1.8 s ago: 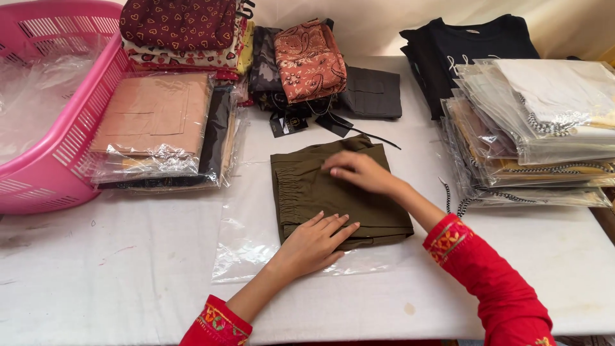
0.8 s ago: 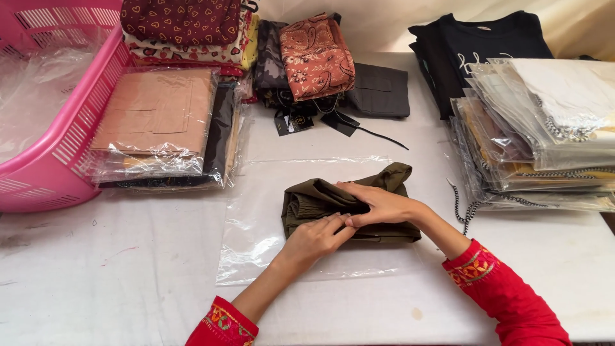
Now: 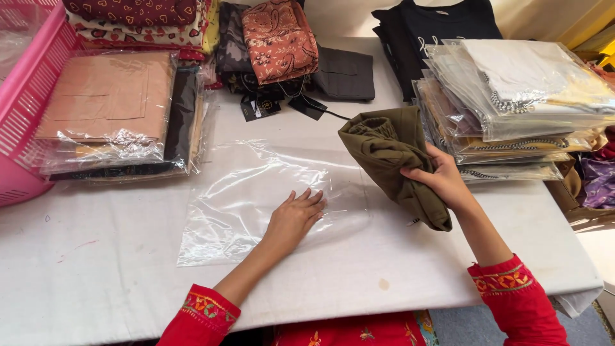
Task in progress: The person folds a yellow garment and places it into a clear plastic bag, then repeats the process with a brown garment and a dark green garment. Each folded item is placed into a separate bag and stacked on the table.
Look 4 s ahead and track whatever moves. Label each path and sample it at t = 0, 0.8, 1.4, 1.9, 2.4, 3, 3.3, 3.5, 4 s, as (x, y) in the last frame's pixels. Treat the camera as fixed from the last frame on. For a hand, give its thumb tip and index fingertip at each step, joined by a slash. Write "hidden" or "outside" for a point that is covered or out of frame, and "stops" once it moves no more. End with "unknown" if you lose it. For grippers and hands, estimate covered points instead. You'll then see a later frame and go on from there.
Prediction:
folded olive green trousers: (396, 163) (343, 187) (342, 199) (320, 201) (337, 215) (287, 208) (293, 205) (285, 203) (285, 203)
clear plastic bag: (277, 202) (269, 197) (264, 199) (261, 200) (289, 213) (292, 211) (298, 207) stops
left hand: (324, 214)/(325, 201) (303, 202)/(308, 178) (308, 200)/(300, 163) (319, 222)/(311, 176) (355, 251)/(350, 200) (303, 177)/(304, 153) (224, 157)/(219, 143) (229, 153)/(213, 138) (221, 148)/(206, 128)
right hand: (404, 172)/(401, 147) (336, 196)/(328, 166) (329, 224)/(308, 187) (299, 233)/(278, 196) (340, 247)/(318, 208) (307, 229)/(289, 200) (317, 236)/(297, 199) (308, 231)/(289, 197) (317, 237)/(293, 196)

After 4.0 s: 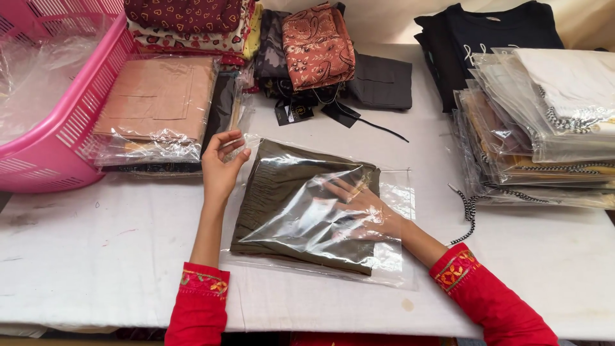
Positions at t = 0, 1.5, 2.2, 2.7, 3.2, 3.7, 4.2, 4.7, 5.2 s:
folded olive green trousers: (307, 207) (302, 205) (331, 187) (344, 200) (338, 176) (340, 175) (339, 182) (338, 174) (352, 186)
clear plastic bag: (319, 210) (319, 211) (338, 197) (350, 210) (340, 191) (340, 180) (339, 182) (338, 174) (352, 186)
left hand: (250, 150)/(238, 130) (378, 295)/(377, 241) (326, 287)/(341, 270) (319, 289)/(327, 276) (284, 251)/(296, 241) (281, 246)/(284, 241) (318, 253)/(333, 229) (325, 234)/(329, 221) (280, 231)/(296, 183)
right hand: (337, 244)/(317, 200) (380, 186)/(364, 173) (384, 213)/(375, 203) (451, 306)/(398, 240) (400, 289)/(382, 234) (406, 236)/(401, 234) (395, 219)/(407, 203) (381, 245)/(373, 211) (426, 176)/(430, 156)

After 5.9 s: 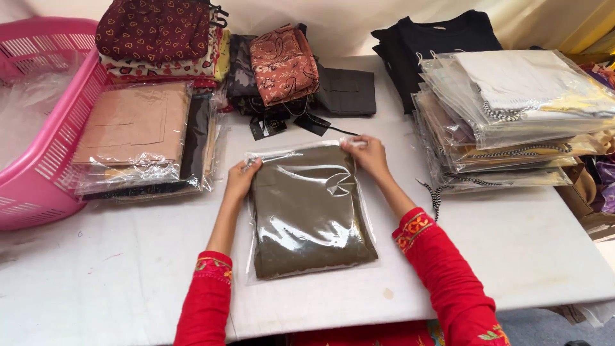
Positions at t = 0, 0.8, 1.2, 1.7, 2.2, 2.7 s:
folded olive green trousers: (310, 211) (252, 188) (156, 137) (158, 134) (164, 144) (156, 140)
clear plastic bag: (310, 210) (252, 186) (155, 135) (157, 132) (163, 143) (156, 139)
left hand: (260, 157)/(256, 163) (198, 149)/(158, 120) (164, 167)/(139, 127) (149, 116)/(133, 94) (161, 102)/(128, 93) (134, 93)/(127, 95)
right hand: (343, 141)/(349, 139) (302, 134)/(305, 119) (203, 91)/(210, 83) (204, 86)/(212, 81) (203, 91)/(212, 85) (198, 92)/(206, 83)

